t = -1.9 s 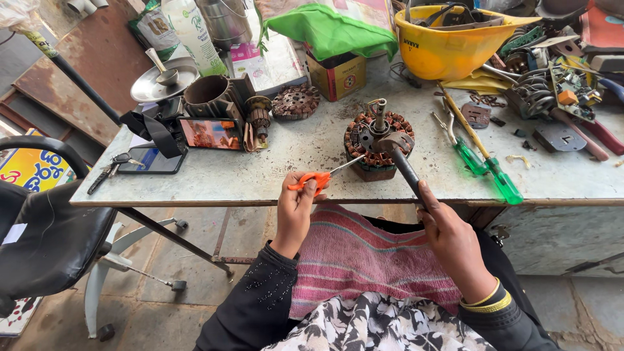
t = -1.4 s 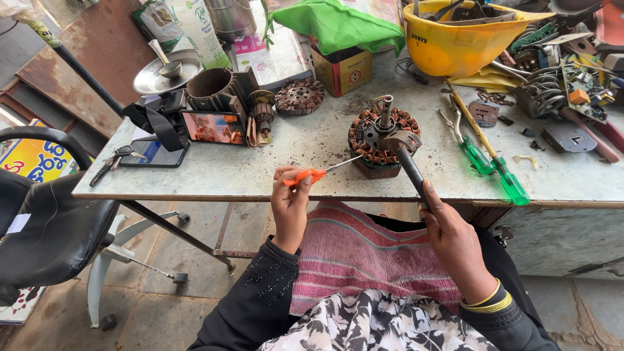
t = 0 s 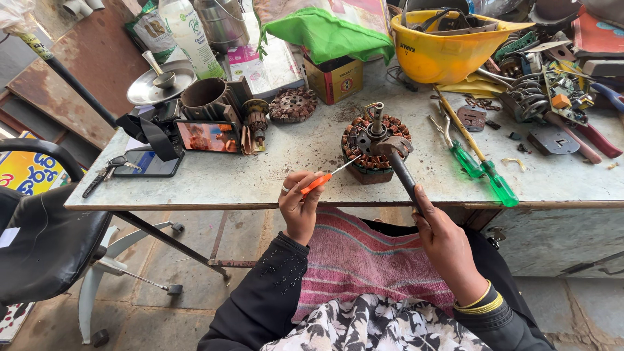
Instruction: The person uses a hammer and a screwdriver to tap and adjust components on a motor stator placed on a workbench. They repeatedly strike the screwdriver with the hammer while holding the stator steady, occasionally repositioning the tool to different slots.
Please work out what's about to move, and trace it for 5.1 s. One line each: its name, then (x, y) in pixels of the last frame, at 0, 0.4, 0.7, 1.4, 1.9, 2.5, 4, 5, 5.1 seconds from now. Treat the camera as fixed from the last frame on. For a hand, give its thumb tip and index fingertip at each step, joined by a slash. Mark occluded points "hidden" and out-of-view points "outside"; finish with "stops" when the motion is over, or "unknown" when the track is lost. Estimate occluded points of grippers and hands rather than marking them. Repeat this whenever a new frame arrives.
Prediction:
orange-handled scissors: (326, 177) (326, 182) (337, 181) (328, 170) (326, 172) (318, 165) (325, 166) (333, 172) (334, 174)
left hand: (324, 185)/(320, 172) (319, 192)/(322, 180) (337, 194)/(336, 179) (316, 174)/(328, 164) (312, 178)/(319, 169) (310, 158)/(320, 160) (325, 164)/(329, 148) (324, 166)/(335, 159) (330, 172)/(338, 164)
right hand: (418, 220)/(419, 186) (418, 218)/(419, 184) (418, 221)/(419, 185) (416, 219)/(418, 183) (422, 218)/(424, 183) (424, 222)/(419, 193) (416, 207)/(422, 175) (417, 215)/(420, 182) (417, 214)/(421, 181)

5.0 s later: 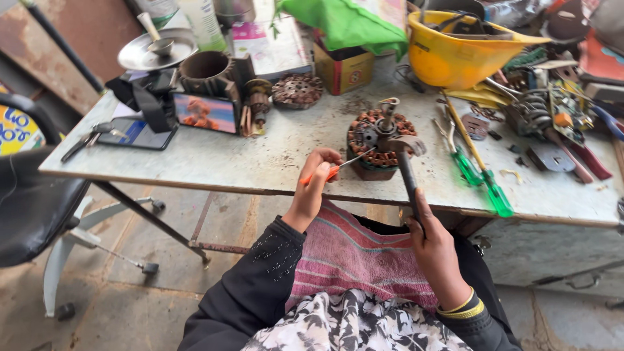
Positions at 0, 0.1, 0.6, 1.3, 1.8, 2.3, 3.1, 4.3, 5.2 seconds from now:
orange-handled scissors: (334, 171) (335, 172) (333, 167) (351, 171) (342, 171) (345, 178) (342, 185) (383, 196) (397, 194)
claw hammer: (409, 180) (407, 182) (399, 185) (395, 187) (439, 179) (436, 168) (439, 178) stops
left hand: (326, 163)/(338, 157) (331, 170)/(340, 163) (323, 157)/(333, 153) (341, 165)/(340, 168) (332, 163)/(338, 165) (342, 178)/(345, 175) (351, 204)/(340, 154) (375, 142)/(377, 103) (383, 119)/(377, 100)
right hand: (412, 222)/(420, 189) (413, 221)/(421, 189) (414, 224)/(423, 191) (420, 222)/(429, 190) (438, 214)/(451, 181) (415, 197)/(417, 180) (361, 198)/(354, 183) (388, 199)/(377, 200) (395, 200)/(387, 202)

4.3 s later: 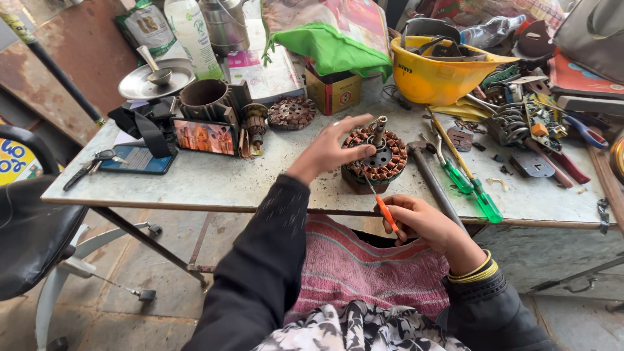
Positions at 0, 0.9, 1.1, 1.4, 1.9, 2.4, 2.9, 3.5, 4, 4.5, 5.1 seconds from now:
orange-handled scissors: (382, 207) (396, 204) (398, 203) (392, 198) (394, 198) (385, 192) (378, 195) (363, 201) (374, 200) (367, 193) (372, 194)
left hand: (372, 155)/(371, 119) (377, 134)/(370, 117) (376, 134)/(370, 113) (374, 135)/(367, 116) (374, 135)/(364, 122) (373, 133)/(363, 123) (359, 126)/(342, 90) (358, 217)/(375, 195) (380, 216)/(370, 189) (369, 207)/(373, 197) (381, 201)/(378, 201)
right hand: (387, 209)/(377, 211) (394, 210)/(386, 212) (395, 208)/(387, 212) (389, 201)/(384, 208) (387, 203)/(384, 203) (380, 195)/(376, 202) (372, 193)/(368, 201) (362, 203)/(354, 198) (370, 200)/(366, 211) (420, 201)/(432, 178) (434, 206)/(446, 189)

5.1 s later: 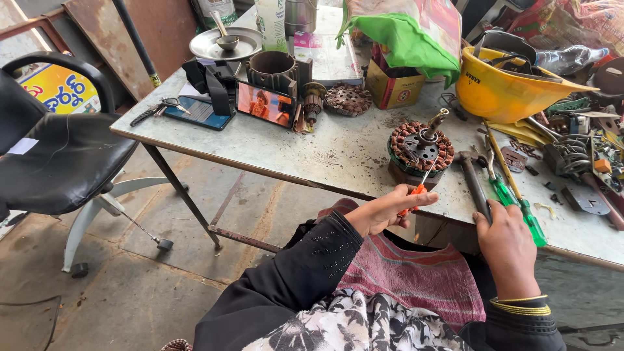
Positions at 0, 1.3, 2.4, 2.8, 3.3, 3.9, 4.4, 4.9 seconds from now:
orange-handled scissors: (419, 189) (410, 195) (409, 197) (410, 195) (412, 195) (410, 203) (411, 203) (412, 198)
claw hammer: (477, 193) (520, 217) (499, 196) (520, 191) (516, 194) (447, 198) (446, 193) (482, 193)
left hand: (430, 196)/(421, 198) (412, 191)/(421, 198) (413, 191)/(421, 199) (412, 187)/(420, 199) (413, 187)/(421, 199) (418, 194)/(420, 203) (417, 195)/(419, 205) (410, 183)/(427, 208)
right hand: (476, 215)/(491, 202) (526, 255)/(507, 223) (483, 236)/(505, 198) (499, 232)/(535, 200) (489, 229)/(519, 195) (462, 236)/(473, 199) (461, 234)/(469, 197) (489, 221)/(491, 195)

